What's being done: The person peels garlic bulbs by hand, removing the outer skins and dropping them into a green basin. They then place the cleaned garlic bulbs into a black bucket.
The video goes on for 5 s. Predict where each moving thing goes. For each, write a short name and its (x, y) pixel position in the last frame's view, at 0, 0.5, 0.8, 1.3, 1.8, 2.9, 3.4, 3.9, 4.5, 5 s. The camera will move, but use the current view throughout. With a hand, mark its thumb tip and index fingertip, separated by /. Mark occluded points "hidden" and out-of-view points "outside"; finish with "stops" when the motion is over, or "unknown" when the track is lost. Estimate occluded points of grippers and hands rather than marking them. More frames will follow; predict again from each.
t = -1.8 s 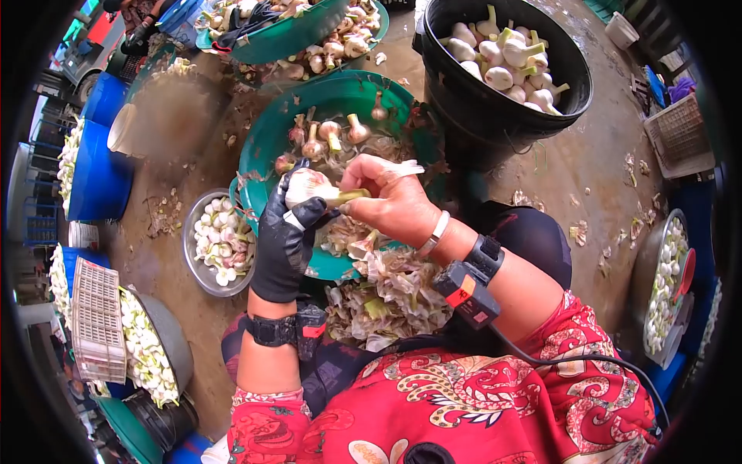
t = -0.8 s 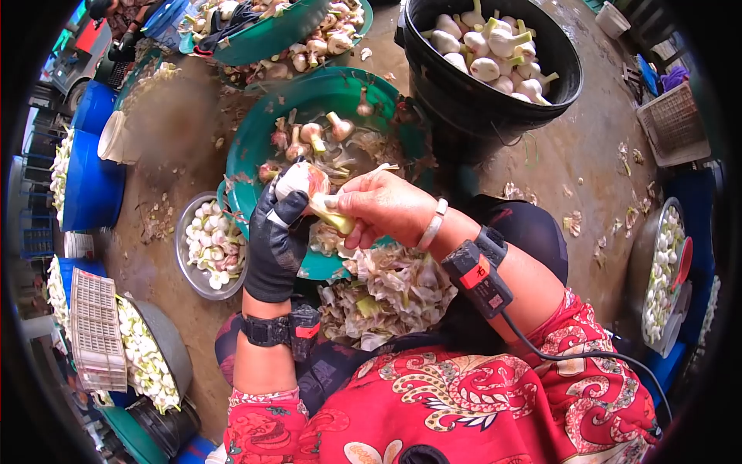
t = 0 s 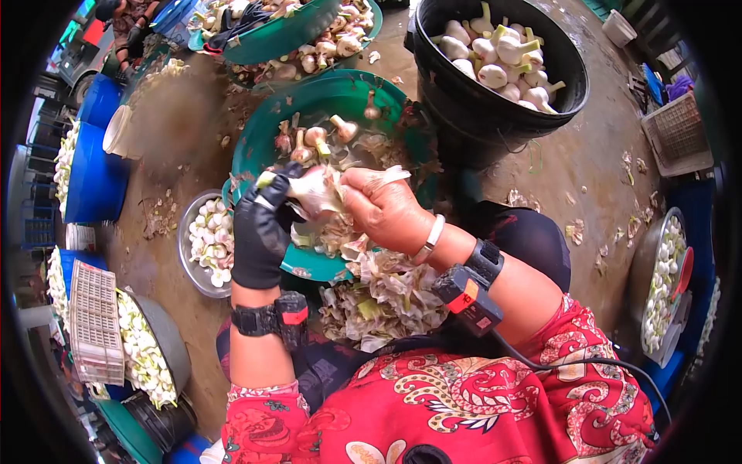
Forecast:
garlic bulb: (313, 191) (304, 172) (320, 177) (308, 178) (316, 193) (476, 22) stops
garlic bulb: (315, 137) (315, 137) (315, 137) (315, 137) (315, 137) (311, 131) (331, 147) (307, 192) (287, 218) (310, 213)
left hand: (278, 181)/(292, 169) (276, 189)/(275, 166) (322, 207)/(320, 183) (259, 194)/(269, 172) (272, 181)/(286, 171) (320, 150)/(323, 146) (311, 161)/(320, 142) (318, 205)/(305, 169) (283, 228)/(278, 180) (316, 226)/(321, 187)
right hand: (343, 191)/(344, 202) (362, 221)/(369, 214) (345, 168)/(351, 161) (360, 226)/(359, 228) (342, 183)/(337, 177) (366, 146)/(363, 146) (344, 166)/(345, 134) (334, 187)/(336, 182) (395, 164)/(390, 157) (332, 217)/(329, 200)

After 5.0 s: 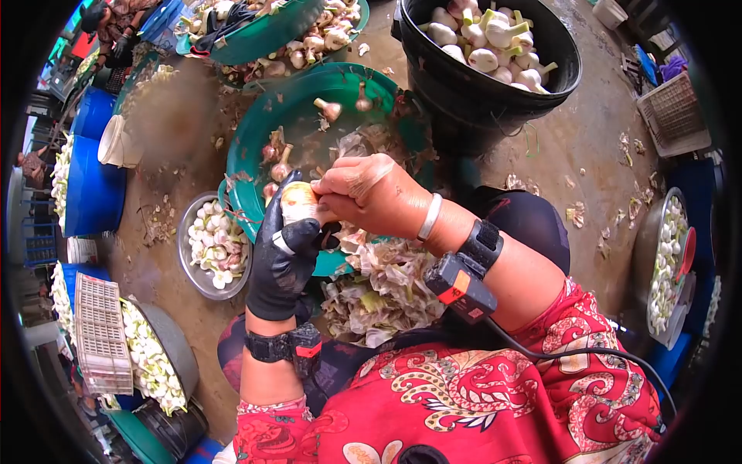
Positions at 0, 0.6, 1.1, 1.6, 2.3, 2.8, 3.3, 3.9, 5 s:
garlic bulb: (300, 205) (316, 224) (312, 190) (272, 152) hidden hidden hidden hidden hidden
garlic bulb: (281, 171) (281, 171) (281, 171) (281, 166) (281, 161) (300, 165) (299, 197) (307, 213) (318, 221)
left hand: (308, 219)/(312, 180) (351, 259)/(307, 172) (317, 227)/(300, 177) (226, 159)/(243, 144) (290, 187)/(293, 162) (303, 166)/(310, 148) (315, 215)/(297, 179) (322, 236)/(298, 183) (320, 245)/(308, 183)
right hand: (325, 209)/(320, 192) (328, 193)/(332, 195) (328, 163)/(318, 172) (362, 161)/(353, 165) (344, 176)/(344, 169) (333, 162)/(327, 149) (324, 186)/(322, 178) (363, 142)/(358, 146) (342, 213)/(333, 200)

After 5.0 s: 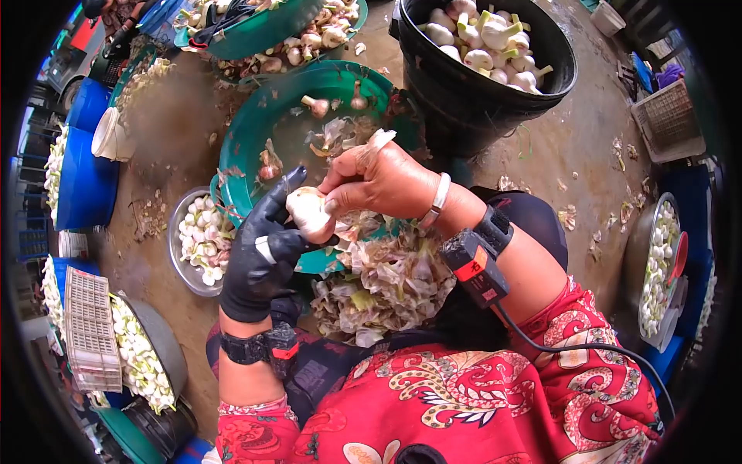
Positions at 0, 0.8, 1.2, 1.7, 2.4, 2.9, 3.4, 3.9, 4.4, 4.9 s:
garlic bulb: (311, 213) (309, 216) (309, 208) (313, 186) (299, 129) hidden hidden hidden hidden hidden
garlic bulb: (269, 188) (269, 188) (269, 188) (269, 188) (269, 188) (269, 188) (288, 153) (290, 167) (293, 179) (321, 192)
left hand: (313, 236)/(303, 175) (333, 241)/(294, 158) (336, 221)/(315, 169) (302, 187)/(307, 150) (259, 138)/(274, 130) (299, 192)/(293, 181) (277, 165)/(283, 162) (294, 200)/(281, 159) (304, 199)/(294, 167) (318, 217)/(308, 173)
right hand: (335, 205)/(327, 192) (327, 195)/(327, 199) (318, 195)/(342, 196) (332, 173)/(334, 176) (432, 98)/(417, 92) (363, 176)/(357, 163) (344, 173)/(339, 161) (310, 192)/(290, 158) (323, 177)/(321, 176) (338, 163)/(339, 173)

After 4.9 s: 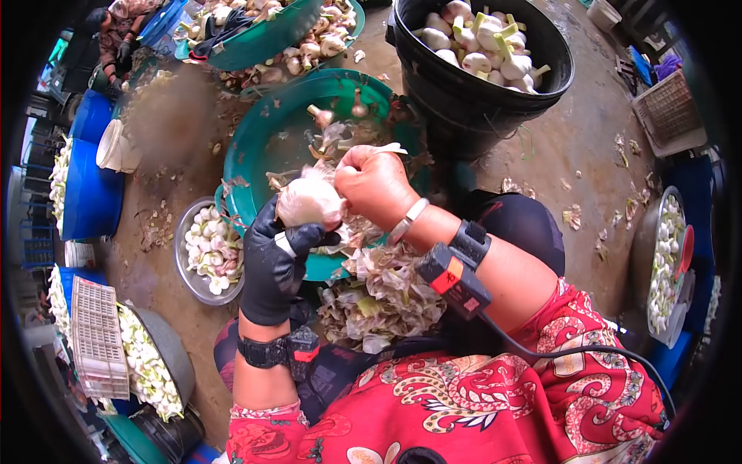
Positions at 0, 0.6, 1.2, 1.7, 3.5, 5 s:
garlic bulb: (311, 203) (310, 198) (322, 198) (331, 218) (415, 157) hidden
garlic bulb: (268, 184) (268, 184) (268, 184) (268, 184) hidden (289, 190)
left hand: (318, 226)/(308, 182) (310, 214)/(312, 177) (302, 211)/(310, 174) (329, 242)/(339, 189) (410, 156)/(407, 137) (303, 211)/(297, 160)
right hand: (338, 172)/(339, 181) (334, 190)/(340, 188) (336, 203)/(343, 190) (342, 172)/(356, 171) (465, 126)/(427, 106) (310, 183)/(303, 172)

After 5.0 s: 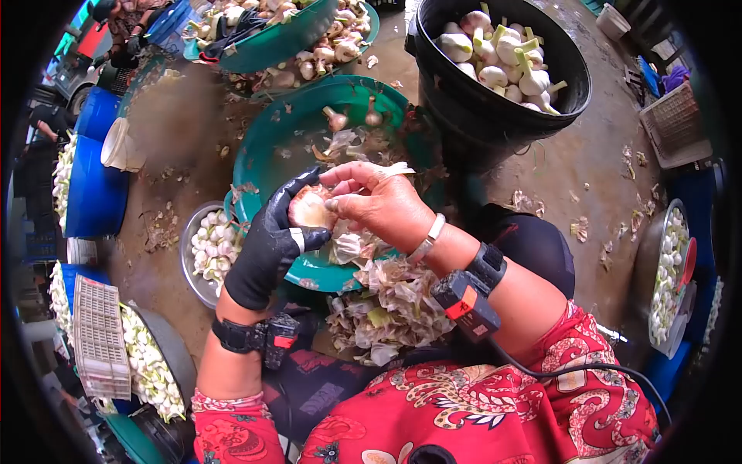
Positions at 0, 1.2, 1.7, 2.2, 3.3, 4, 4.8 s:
garlic bulb: (312, 210) (324, 251) (328, 244) (341, 252) (325, 228) (323, 195) hidden
left hand: (327, 233)/(318, 176) (324, 282)/(310, 210) (345, 259)/(322, 206) (362, 281)/(334, 199) (338, 249)/(316, 184) (293, 188)/(311, 175) (346, 139)/(340, 120)
right hand: (334, 203)/(326, 190) (351, 229)/(338, 216) (346, 238)/(353, 234) (354, 220)/(352, 222) (340, 225)/(345, 245) (406, 164)/(386, 170) (384, 190)/(385, 178)

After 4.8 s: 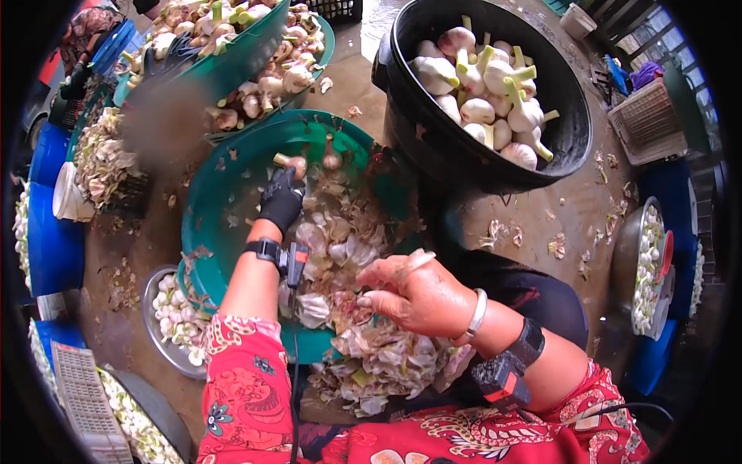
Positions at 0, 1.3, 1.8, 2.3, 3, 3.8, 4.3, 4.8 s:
garlic bulb: (296, 166) (330, 382) (305, 402) (333, 399) (333, 412) (345, 397) (356, 384) (375, 369)
left hand: (303, 192)/(294, 168) (352, 377)/(303, 329) (326, 398)/(272, 342) (346, 432)/(313, 359) (354, 416)/(303, 349) (381, 399)/(320, 330) (380, 413)/(330, 345) (350, 390)/(348, 332)
right hand: (366, 300)/(364, 280) (347, 346)/(351, 341) (346, 356)/(335, 343) (386, 299)/(385, 294) (355, 383)/(358, 376) (350, 375)/(360, 359) (353, 307)/(355, 313) (383, 280)/(388, 286)

